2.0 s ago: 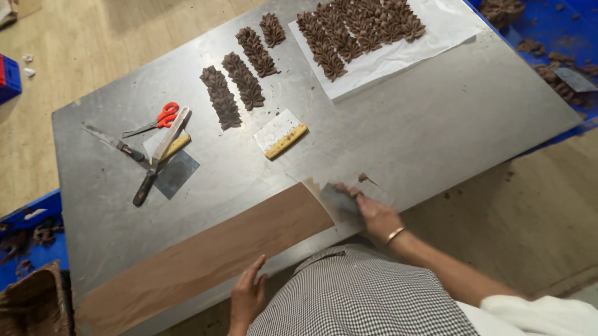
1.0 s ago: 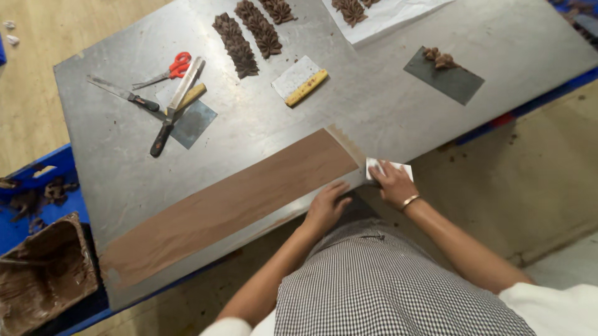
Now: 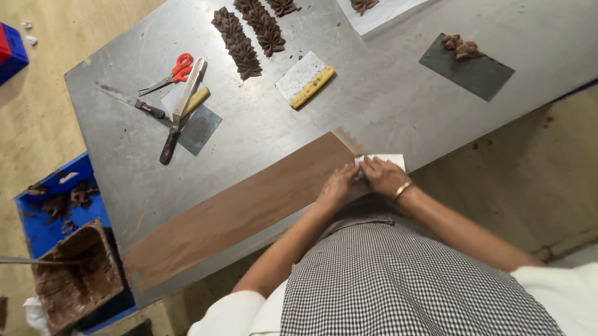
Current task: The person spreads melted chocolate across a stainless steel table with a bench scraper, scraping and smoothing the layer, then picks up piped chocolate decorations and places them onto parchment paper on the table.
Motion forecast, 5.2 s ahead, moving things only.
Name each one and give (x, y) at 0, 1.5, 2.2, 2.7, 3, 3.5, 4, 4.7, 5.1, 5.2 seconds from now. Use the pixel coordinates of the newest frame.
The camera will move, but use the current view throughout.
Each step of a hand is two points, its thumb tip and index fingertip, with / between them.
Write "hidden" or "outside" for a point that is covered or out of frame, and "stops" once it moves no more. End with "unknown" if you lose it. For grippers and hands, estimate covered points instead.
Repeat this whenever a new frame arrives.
dark rectangular metal scraper plate: (466, 67) (466, 67) (463, 74) (458, 70) (458, 68) (466, 65) (385, 136) (490, 100) stops
black-handled bench scraper: (379, 168) (388, 109) (408, 130) (408, 130) (408, 130) (408, 130) (408, 130) (406, 136) (440, 101) (440, 101)
left hand: (353, 181)/(356, 167) (317, 141)/(313, 118) (287, 218)/(275, 198) (271, 241)/(256, 224) (280, 248)/(267, 228) (274, 248)/(261, 226) (272, 244)/(259, 224) (277, 255)/(265, 235) (278, 274)/(263, 256) (275, 273)/(259, 254)
right hand: (369, 177)/(362, 163) (372, 113)/(367, 98) (467, 95)/(469, 78) (469, 101)/(474, 73) (470, 80)/(473, 76) (463, 81)/(463, 77) (395, 144)/(388, 130) (398, 136)/(380, 126) (328, 102)/(307, 94) (308, 103)/(297, 102)

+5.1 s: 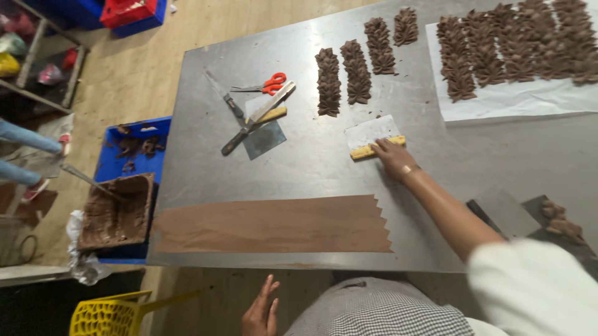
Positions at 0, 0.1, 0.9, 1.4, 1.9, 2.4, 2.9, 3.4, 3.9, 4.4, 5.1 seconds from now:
yellow-handled bench scraper: (375, 137) (376, 139) (416, 285) (419, 281) (390, 196) (378, 195) stops
chocolate flower decoration: hidden hidden hidden hidden (354, 188) (362, 166) (369, 185) (375, 195) (402, 174) (429, 159) (555, 65)
left hand: (273, 300)/(267, 277) (270, 298)/(265, 274) (390, 308)/(378, 250) (395, 309)/(376, 254) (370, 217)/(363, 202) (378, 205)/(358, 177) (359, 187)/(340, 169) (370, 184)/(352, 170) (385, 189)/(367, 162) (383, 167)/(378, 166) (377, 227)/(401, 209)
right hand: (389, 163)/(373, 147) (370, 155)/(360, 149) (404, 312)/(392, 278) (412, 300)/(396, 269) (383, 218)/(370, 195) (366, 176)/(365, 167) (376, 190)/(373, 185) (378, 198)/(372, 194) (392, 191)/(389, 186) (418, 176)/(417, 170) (510, 103)/(527, 98)

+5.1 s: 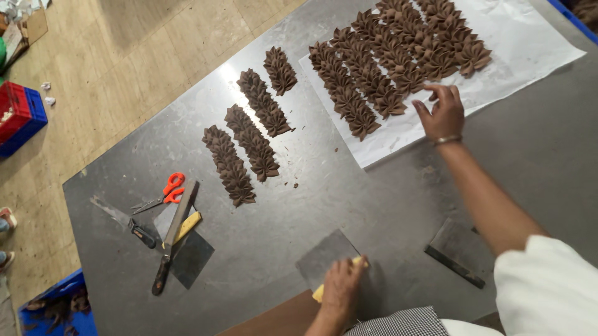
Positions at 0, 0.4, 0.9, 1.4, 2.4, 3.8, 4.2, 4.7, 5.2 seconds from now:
dark rectangular metal scraper plate: (525, 259) (525, 259) (525, 259) (500, 223) (476, 254) stops
black-handled bench scraper: (460, 252) (457, 243) (410, 267) (410, 267) (400, 250) (384, 329) (379, 321) (367, 294) (352, 285)
yellow-handled bench scraper: (333, 266) (307, 225) stops
left hand: (350, 282)/(363, 254) (317, 248)/(315, 220) (288, 325)/(279, 305) outside/(289, 332) outside (357, 327)/(360, 310) (354, 311)/(357, 297) (342, 294)/(345, 281) (328, 283)/(332, 270)
right hand: (413, 103)/(426, 91) (441, 231)/(441, 217) (451, 271)/(445, 242) (510, 210)/(511, 202) (409, 250)/(398, 233) (381, 326)/(369, 305) (377, 314)/(363, 295) (363, 291)/(351, 274) (349, 277)/(334, 261)

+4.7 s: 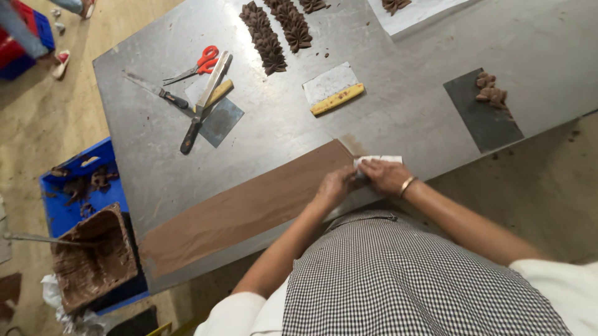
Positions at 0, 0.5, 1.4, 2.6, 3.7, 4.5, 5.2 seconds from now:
black-handled bench scraper: (377, 168) (366, 158) (445, 83) stops
yellow-handled bench scraper: (334, 89) (334, 89) (334, 89) (393, 200) (336, 145) (334, 130) (334, 130)
chocolate flower decoration: hidden hidden hidden hidden (305, 137) (327, 127) (347, 120)
left hand: (351, 180)/(355, 170) (340, 169)/(344, 159) (302, 228)/(289, 211) (382, 231)/(350, 188) (324, 161)/(309, 150) (323, 136)/(297, 125) (338, 134)/(316, 119)
right hand: (371, 179)/(361, 166) (359, 168)/(346, 153) (384, 112)/(368, 98) (399, 218)/(380, 193) (315, 144)/(305, 135) (334, 134)/(334, 132) (344, 133)/(340, 129)

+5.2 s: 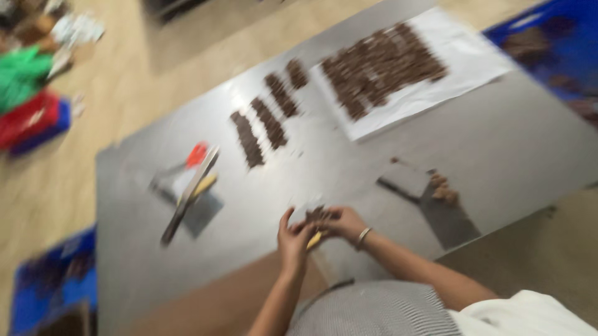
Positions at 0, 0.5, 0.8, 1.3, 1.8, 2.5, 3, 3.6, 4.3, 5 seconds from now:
dark rectangular metal scraper plate: (447, 213) (447, 213) (447, 213) (447, 213) (447, 213) (438, 206) (437, 203) (448, 225) (442, 206) (410, 196)
black-handled bench scraper: (405, 181) (405, 181) (405, 181) (400, 189) (366, 240) stops
yellow-handled bench scraper: (306, 221) (306, 221) (311, 229) (289, 187) (286, 192) stops
chocolate flower decoration: (318, 217) (401, 110) (400, 94) (395, 88) stops
left hand: (313, 225)/(294, 209) (305, 249)/(295, 226) (319, 267)/(320, 247) (292, 215)/(289, 191) (308, 249)/(306, 223) (296, 276)/(294, 253) (287, 287)/(285, 265) (279, 292)/(278, 271) (276, 314)/(275, 291) (264, 326)/(254, 300)
right hand: (320, 224)/(317, 219) (398, 118)/(401, 116) (394, 108)/(404, 99) (398, 208)/(397, 200) (361, 246)/(350, 235) (455, 206)/(454, 206) (450, 222)/(460, 210) (470, 222)/(475, 217) (459, 209)/(457, 205) (359, 254)/(362, 225)

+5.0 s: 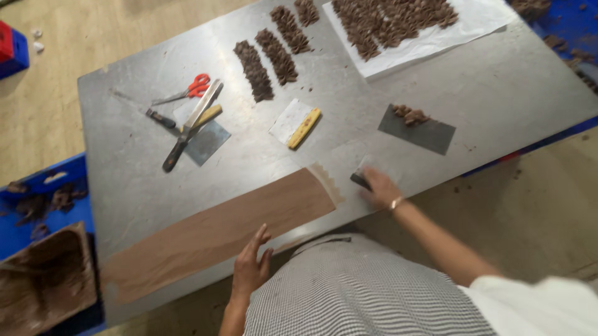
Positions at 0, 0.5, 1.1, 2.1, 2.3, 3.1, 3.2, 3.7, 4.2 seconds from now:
black-handled bench scraper: (373, 175) (375, 210) (355, 223) (345, 197) (341, 198) (333, 158) (358, 143) (377, 114) (377, 114)
yellow-handled bench scraper: (295, 124) (295, 124) (295, 124) (295, 124) (295, 124) (295, 124) (295, 124) (294, 124) (363, 185)
left hand: (271, 249)/(263, 224) (320, 239)/(320, 225) (330, 231)/(335, 220) (326, 210)/(325, 201) (324, 208)/(322, 196) (302, 173)/(298, 154) (289, 177)/(279, 155) (240, 285)/(215, 280) (297, 249)/(271, 225)
right hand: (359, 191)/(365, 163) (370, 221)/(360, 203) (343, 233)/(343, 215) (337, 205)/(332, 193) (333, 202)/(327, 190) (326, 157)/(320, 151) (356, 146)/(349, 139) (319, 141)/(302, 132) (368, 202)/(352, 188)

